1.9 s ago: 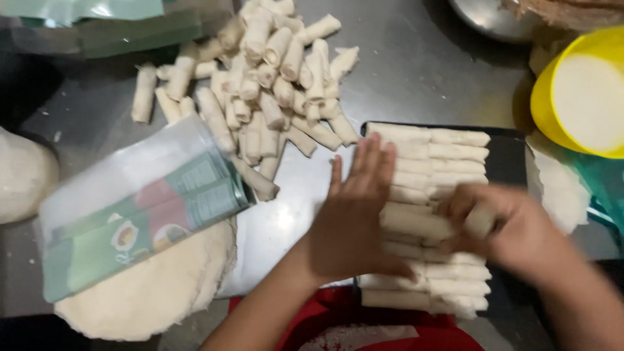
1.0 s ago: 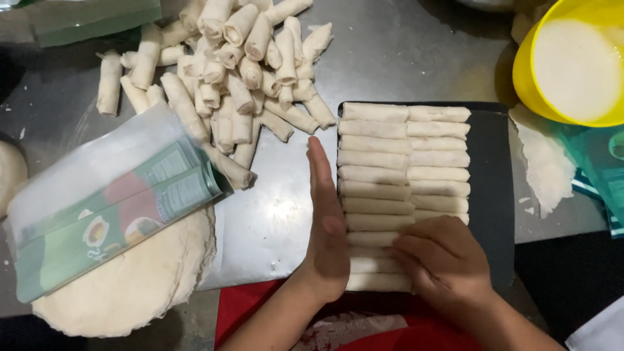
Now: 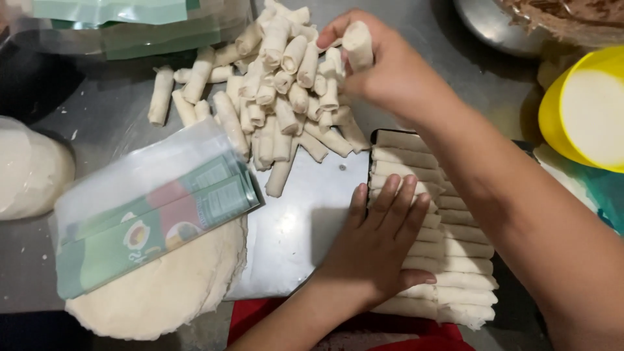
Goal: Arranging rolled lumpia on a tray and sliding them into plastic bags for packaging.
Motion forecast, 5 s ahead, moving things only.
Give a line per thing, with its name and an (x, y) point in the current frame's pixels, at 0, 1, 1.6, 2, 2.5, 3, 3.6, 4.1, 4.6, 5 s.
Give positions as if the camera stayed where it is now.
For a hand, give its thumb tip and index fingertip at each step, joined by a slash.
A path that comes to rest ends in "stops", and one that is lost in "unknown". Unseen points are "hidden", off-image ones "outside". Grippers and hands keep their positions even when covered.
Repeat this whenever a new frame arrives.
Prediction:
black tray: (453, 229) (453, 229) (453, 229) (453, 229) (453, 229) (453, 229) (460, 209) (473, 184) stops
rolled lumpia: (358, 45) (386, 106) (435, 288) (415, 299) hidden hidden hidden hidden hidden hidden
rolled lumpia: (353, 134) (353, 134) (353, 134) (353, 134) (353, 134) (379, 113) (429, 74) (487, 223) (425, 247) (432, 248)
left hand: (433, 280)/(425, 196) (435, 277)/(426, 197) (409, 290)/(406, 217) (424, 333)/(383, 223) (425, 310)/(430, 237) (427, 307)/(428, 235) (438, 273)/(443, 200) (446, 229)/(423, 151) (377, 213)/(362, 141) (392, 216)/(365, 140)
right hand: (348, 88)/(321, 54) (377, 121)/(369, 102) (441, 298)/(432, 271) (447, 316)/(445, 312) (434, 191)/(434, 188) (352, 150)/(345, 109) (465, 66)/(456, 50) (500, 234)/(507, 218) (434, 256)/(440, 234) (436, 252)/(457, 223)

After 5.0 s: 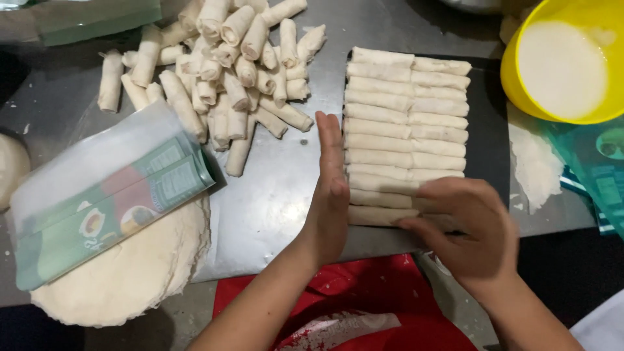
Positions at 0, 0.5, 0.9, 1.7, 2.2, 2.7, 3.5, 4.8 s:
black tray: (427, 141) (427, 141) (427, 141) (427, 141) (427, 141) (401, 176) stops
rolled lumpia: hidden hidden hidden (270, 33) (456, 47) (414, 102) hidden (427, 100)
rolled lumpia: hidden hidden hidden hidden (273, 46) (273, 46) (265, 37) (418, 132)
left hand: (330, 184)/(318, 115) (425, 231)/(401, 139) (415, 243)/(414, 150) (409, 241)/(407, 155) (453, 122)/(412, 52) (418, 161)/(382, 84) (398, 114)/(392, 118) (417, 114)/(423, 81)
right hand: (401, 224)/(419, 193) (421, 220)/(436, 179) (397, 144)/(401, 124) (286, 62)/(287, 34) (464, 63)/(469, 44) (437, 108)/(433, 93) (286, 48)/(267, 29) (435, 142)/(446, 135)

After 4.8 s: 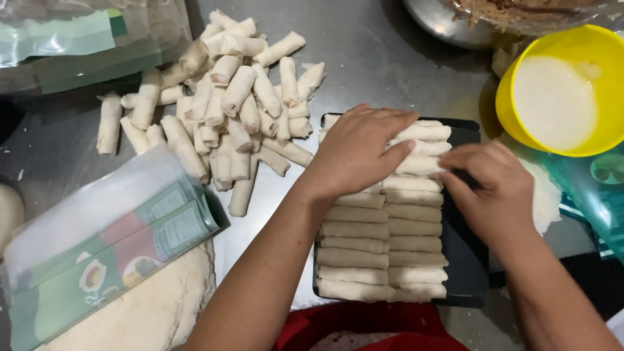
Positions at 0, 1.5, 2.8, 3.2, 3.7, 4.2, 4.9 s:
rolled lumpia: (280, 49) (270, 20) (438, 196) (412, 198) (407, 194) (408, 191) hidden
ragged rolled lumpia: (309, 81) (309, 81) (309, 81) (309, 81) (309, 81) (309, 81) (318, 19)
left hand: (415, 148)/(418, 113) (402, 172)/(393, 157) (416, 175)/(427, 114) (412, 175)/(411, 115) (406, 162)/(409, 118) (429, 200)/(422, 124) (427, 206)/(416, 139)
right hand: (434, 172)/(444, 166) (279, 47)/(268, 29) (450, 208)/(452, 196) (435, 208)/(428, 192) (428, 211)/(428, 193) (431, 201)/(429, 188) (329, 22)/(323, 8)

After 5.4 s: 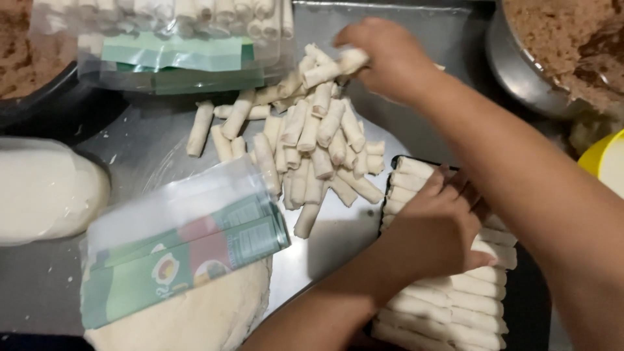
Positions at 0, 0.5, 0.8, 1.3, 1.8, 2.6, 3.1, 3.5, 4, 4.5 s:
rolled lumpia: hidden (504, 185) (487, 227) (475, 260) (482, 264) (503, 223) hidden hidden hidden hidden
rolled lumpia: (353, 60) (586, 209) (522, 258) (505, 280) (477, 278) (491, 280) (515, 271) (494, 284) (477, 280) (480, 279)
left hand: (490, 264)/(492, 191) (482, 253)/(495, 199) (489, 248)/(500, 186) (489, 275)/(510, 193) (502, 272)/(504, 185) (486, 241)/(477, 228) (499, 270)/(495, 271) (493, 285)/(501, 202) (507, 236)/(504, 183) (479, 292)/(506, 192)
right hand: (358, 71)/(342, 53) (516, 206)/(513, 182) (514, 250)/(507, 241) (493, 288)/(501, 267) (503, 292)/(509, 290) (516, 302)/(525, 299) (511, 291)/(531, 252) (508, 304)/(516, 295) (495, 292)/(505, 273) (505, 290)/(509, 272)

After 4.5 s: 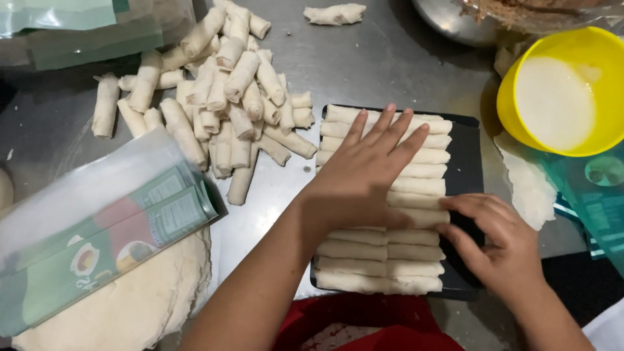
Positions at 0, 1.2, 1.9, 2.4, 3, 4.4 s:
rolled lumpia: hidden (241, 67) (460, 145) (390, 99) (455, 123) (418, 252)
rolled lumpia: hidden hidden (360, 111) (350, 104) (400, 139) (424, 233)
left hand: (417, 230)/(430, 127) (428, 229)/(413, 168) (423, 230)/(423, 144) (418, 227)/(415, 145) (435, 231)/(427, 137) (431, 282)/(435, 171)
right hand: (442, 225)/(444, 207) (260, 66)/(230, 60) (434, 152)/(425, 141) (364, 131)/(363, 104) (415, 154)/(430, 139) (441, 264)/(439, 255)

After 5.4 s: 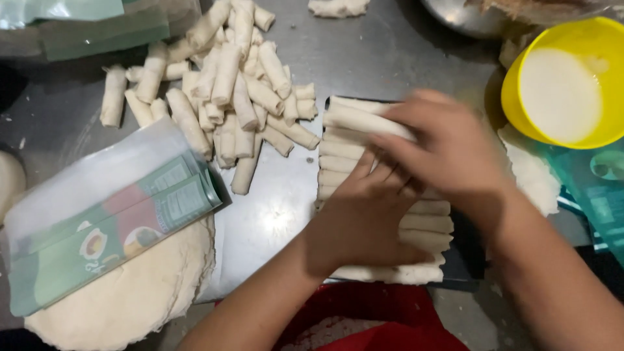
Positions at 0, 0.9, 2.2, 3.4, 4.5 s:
black tray: (402, 192) (402, 192) (401, 150) (407, 145) (407, 145)
rolled lumpia: (369, 122) (421, 252) hidden hidden hidden
rolled lumpia: hidden hidden (283, 50) (428, 207) (428, 207)
rolled lumpia: hidden hidden hidden (560, 167) (504, 137)
left hand: (429, 258)/(436, 171) (445, 272)/(443, 180) (438, 218)/(441, 142) (434, 218)/(445, 138) (433, 217)/(439, 132)
right hand: (377, 149)/(378, 134) (440, 267)/(436, 256) (298, 65)/(289, 50) (497, 169)/(517, 164) (472, 139)/(456, 140)

